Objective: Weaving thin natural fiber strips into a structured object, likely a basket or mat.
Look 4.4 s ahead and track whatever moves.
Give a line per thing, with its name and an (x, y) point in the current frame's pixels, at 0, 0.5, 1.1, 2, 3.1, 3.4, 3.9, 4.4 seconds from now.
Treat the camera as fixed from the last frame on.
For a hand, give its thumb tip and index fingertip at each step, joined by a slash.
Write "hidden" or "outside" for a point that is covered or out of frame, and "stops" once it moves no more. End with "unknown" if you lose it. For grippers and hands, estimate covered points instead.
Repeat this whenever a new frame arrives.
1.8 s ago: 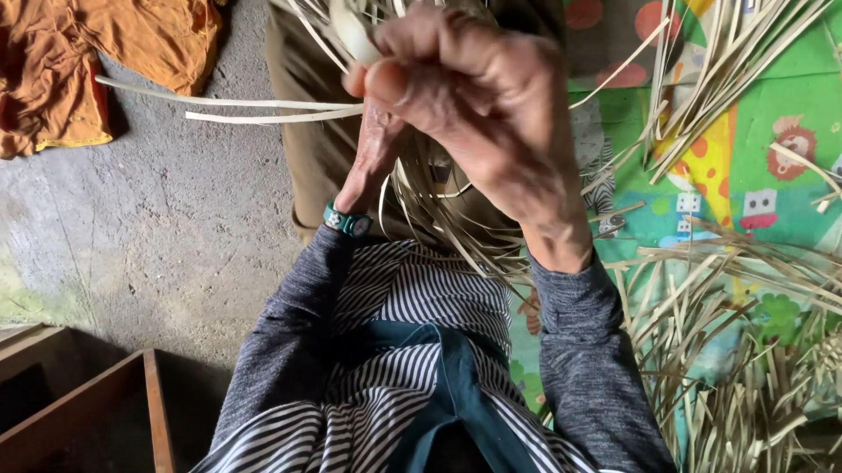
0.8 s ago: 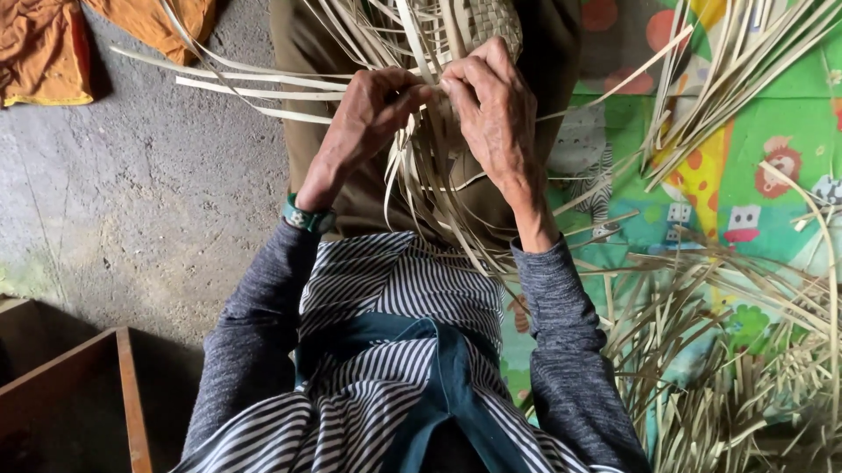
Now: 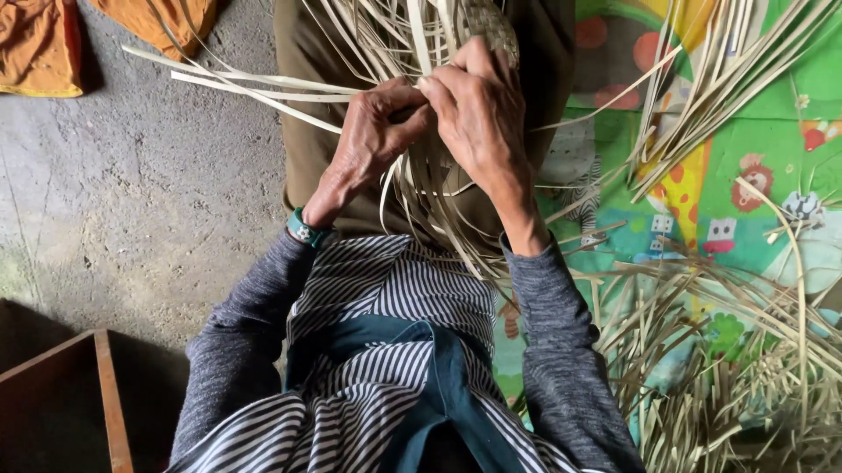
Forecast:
left hand: (431, 113)/(432, 118) (430, 106)/(432, 115) (437, 106)/(436, 118) (434, 117)/(437, 118) (443, 106)/(440, 115) (445, 124)/(438, 127) (443, 123)/(444, 121) (444, 128)/(428, 142)
right hand: (426, 77)/(439, 91) (471, 145)/(466, 153) (462, 143)/(458, 144) (464, 155)/(463, 162) (452, 135)/(455, 152) (443, 77)/(454, 99) (446, 87)/(459, 102) (424, 41)/(441, 59)

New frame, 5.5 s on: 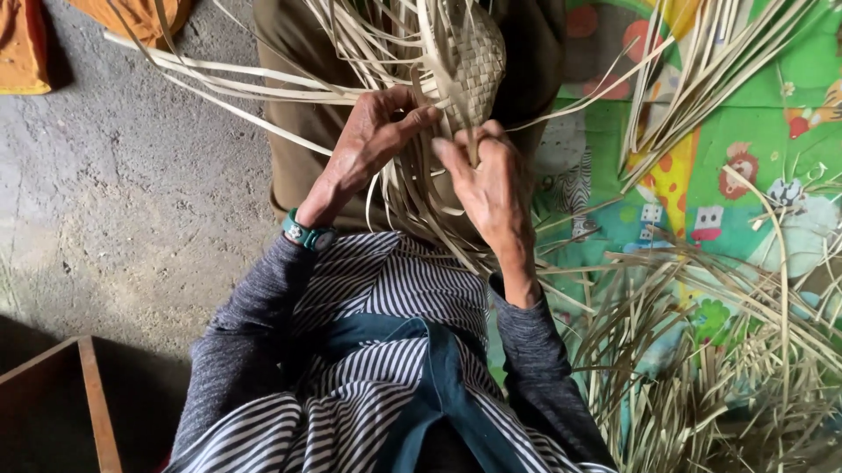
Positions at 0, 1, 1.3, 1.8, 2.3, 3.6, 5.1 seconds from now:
left hand: (436, 114)/(433, 127) (432, 115)/(435, 117) (435, 114)/(441, 107) (435, 104)/(433, 126) (443, 101)/(429, 125) (305, 1)/(317, 5) (438, 113)/(445, 113)
right hand: (438, 148)/(455, 160) (434, 84)/(442, 85) (441, 83)/(459, 91) (458, 103)/(458, 105) (606, 167)/(692, 129) (444, 178)/(446, 119) (434, 175)/(453, 119)

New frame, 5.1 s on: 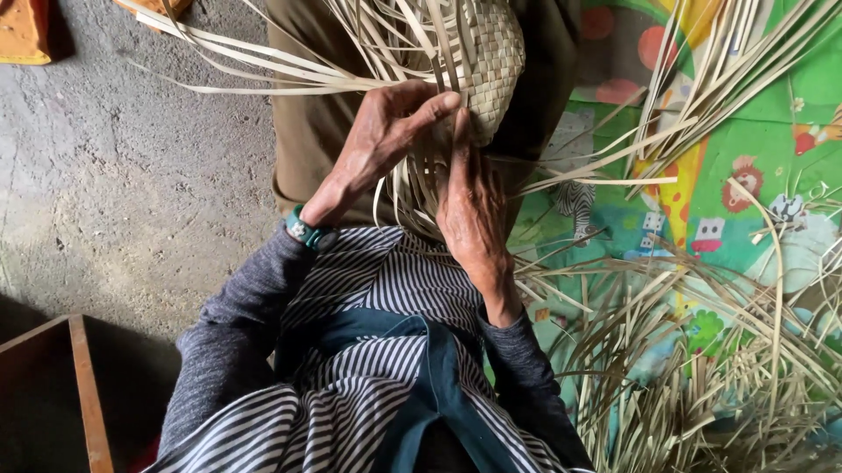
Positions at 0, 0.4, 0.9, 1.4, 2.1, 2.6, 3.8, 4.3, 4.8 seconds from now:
partly woven fiber basket with loose strip ends: (471, 68) (519, 39) (463, 29) outside (455, 2) outside (474, 31) (498, 52) (493, 50)
left hand: (452, 108)/(456, 109) (515, 83)/(481, 89) (431, 70)/(437, 64) (435, 67)/(424, 67) (455, 44)/outside (446, 34)/(436, 26) (436, 101)/(439, 108) (453, 109)/(455, 111) (452, 114)/(459, 110)
right hand: (441, 172)/(465, 116) (435, 142)/(478, 101) (435, 245)/(442, 242) (431, 77)/(432, 38) outside (480, 47)/(471, 31) (485, 116)/(465, 123) (493, 164)/(476, 158) (458, 147)/(461, 148)

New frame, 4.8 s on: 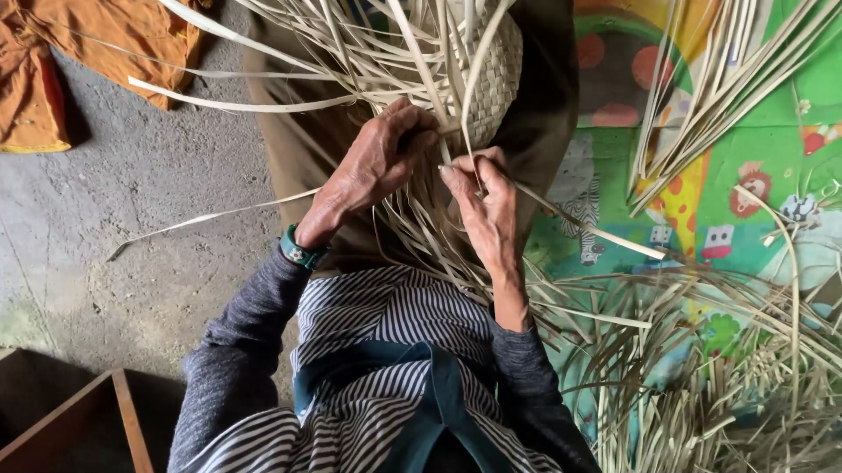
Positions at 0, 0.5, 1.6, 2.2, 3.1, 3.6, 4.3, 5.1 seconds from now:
partly woven fiber basket with loose strip ends: (467, 76) (469, 66) (447, 68) (458, 79) (454, 69) (455, 74) (447, 71) (459, 81)
left hand: (435, 138)/(441, 134) (445, 145)/(449, 138) (439, 125)/(431, 143) (430, 114)/(413, 136) (437, 128)/(434, 130) (437, 115)/(446, 99) (434, 117)/(439, 124) (452, 103)/(429, 93)
right hand: (444, 168)/(449, 168) (437, 106)/(438, 112) (469, 103)/(479, 104) (455, 161)/(468, 189) (441, 97)/(438, 115) (447, 102)/(479, 74) (468, 101)/(475, 95) (468, 202)/(497, 168)

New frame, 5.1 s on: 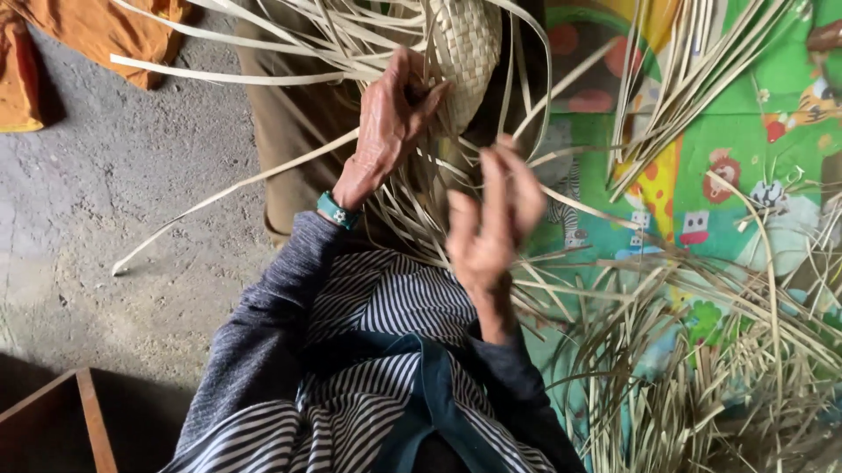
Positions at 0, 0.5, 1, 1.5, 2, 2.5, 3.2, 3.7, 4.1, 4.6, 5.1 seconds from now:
partly woven fiber basket with loose strip ends: (454, 63) (454, 65) (453, 59) (446, 60) (450, 60) (428, 34) (421, 26) (439, 37) (441, 40) (430, 59) (425, 56)
left hand: (446, 86)/(423, 75) (434, 47)/(436, 41) outside/(311, 6) (403, 108)/(418, 102) (438, 103)/(426, 122) (422, 90)/(418, 86) (422, 71)/outside (421, 145)/(420, 113) (414, 83)/(407, 84) (404, 103)/(408, 120) (402, 111)/(404, 118)
right hand: (463, 186)/(495, 151) (438, 177)/(458, 131) (441, 178)/(459, 123) (435, 191)/(452, 133) (428, 196)/(442, 146) (434, 107)/(414, 55) (384, 95)/(396, 98) (449, 57)/(440, 50) (435, 71)/(428, 61) (418, 150)/(428, 154) (414, 140)/(417, 129)

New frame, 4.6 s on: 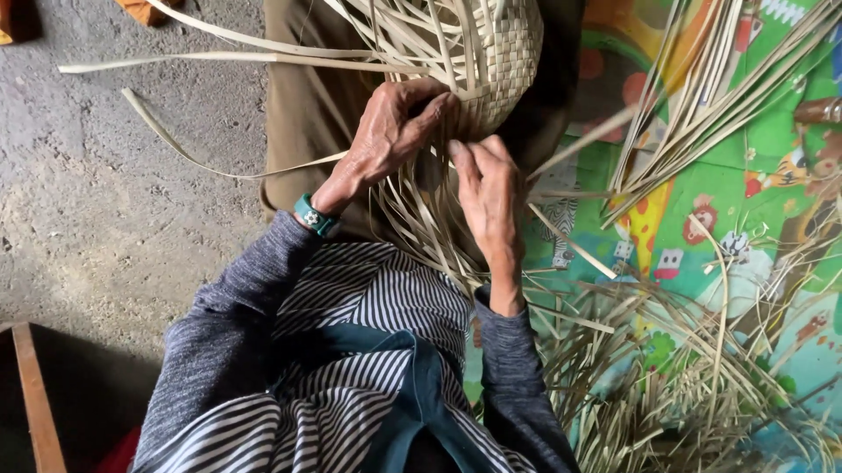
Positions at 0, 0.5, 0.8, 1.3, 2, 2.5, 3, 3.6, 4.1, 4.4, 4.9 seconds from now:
left hand: (453, 102)/(450, 119) (449, 110)/(447, 116) (452, 113)/(447, 123) (445, 123)/(446, 125) (447, 116)/(446, 115) (447, 103)/(442, 119) (457, 100)/(451, 112) (454, 121)/(442, 125) (455, 116)/(428, 131) (447, 129)/(459, 120) (452, 114)/(456, 111)
right hand: (453, 151)/(459, 156) (454, 141)/(458, 131) (460, 131)/(461, 130) (468, 107)/(456, 104) (459, 88)/(462, 91) (499, 148)/(497, 141) (499, 165)/(492, 161) (462, 154)/(455, 174) (463, 148)/(465, 152) (497, 105)/(492, 93) (480, 111)/(465, 96)

